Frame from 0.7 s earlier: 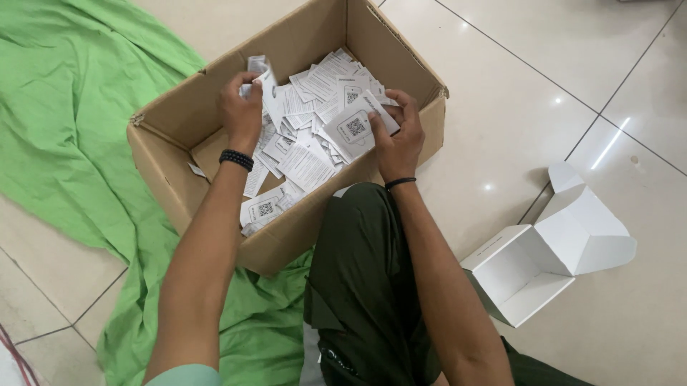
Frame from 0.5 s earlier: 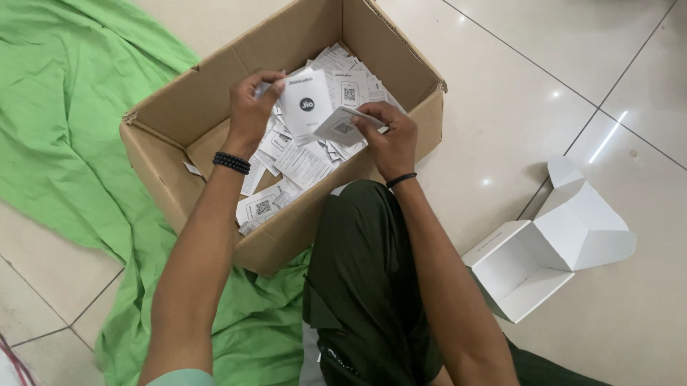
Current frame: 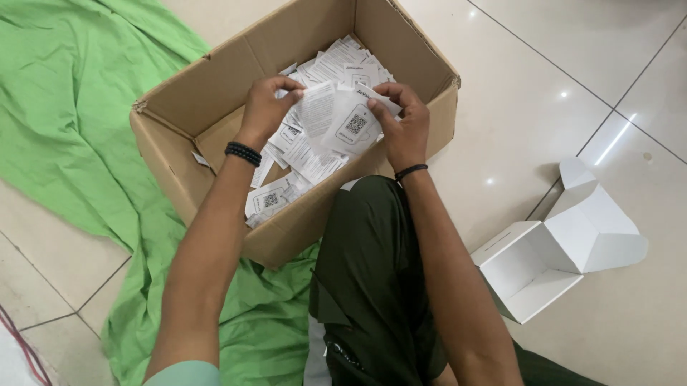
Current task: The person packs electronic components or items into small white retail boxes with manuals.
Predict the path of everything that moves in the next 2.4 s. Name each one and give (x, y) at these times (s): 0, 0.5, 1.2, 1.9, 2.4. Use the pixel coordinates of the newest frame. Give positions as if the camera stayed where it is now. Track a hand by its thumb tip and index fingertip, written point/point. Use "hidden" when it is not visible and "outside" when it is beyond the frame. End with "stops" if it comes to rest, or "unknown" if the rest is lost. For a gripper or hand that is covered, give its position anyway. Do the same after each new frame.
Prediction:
white manual with QR code: (357, 123) (364, 107) (426, 163) (536, 289) (558, 337)
white folded Jio manual: (318, 114) (371, 80) hidden hidden hidden
white folded Jio manual: hidden hidden (397, 129) (529, 262) (526, 285)
left hand: (304, 92)/(302, 89) (275, 114)/(276, 101) (382, 109)/(389, 109) (550, 245)/(556, 258) (544, 265)/(538, 267)
right hand: (371, 102)/(379, 91) (389, 88)/(395, 88) (468, 141)/(473, 134) (571, 276)/(600, 280) (597, 328)/(617, 331)

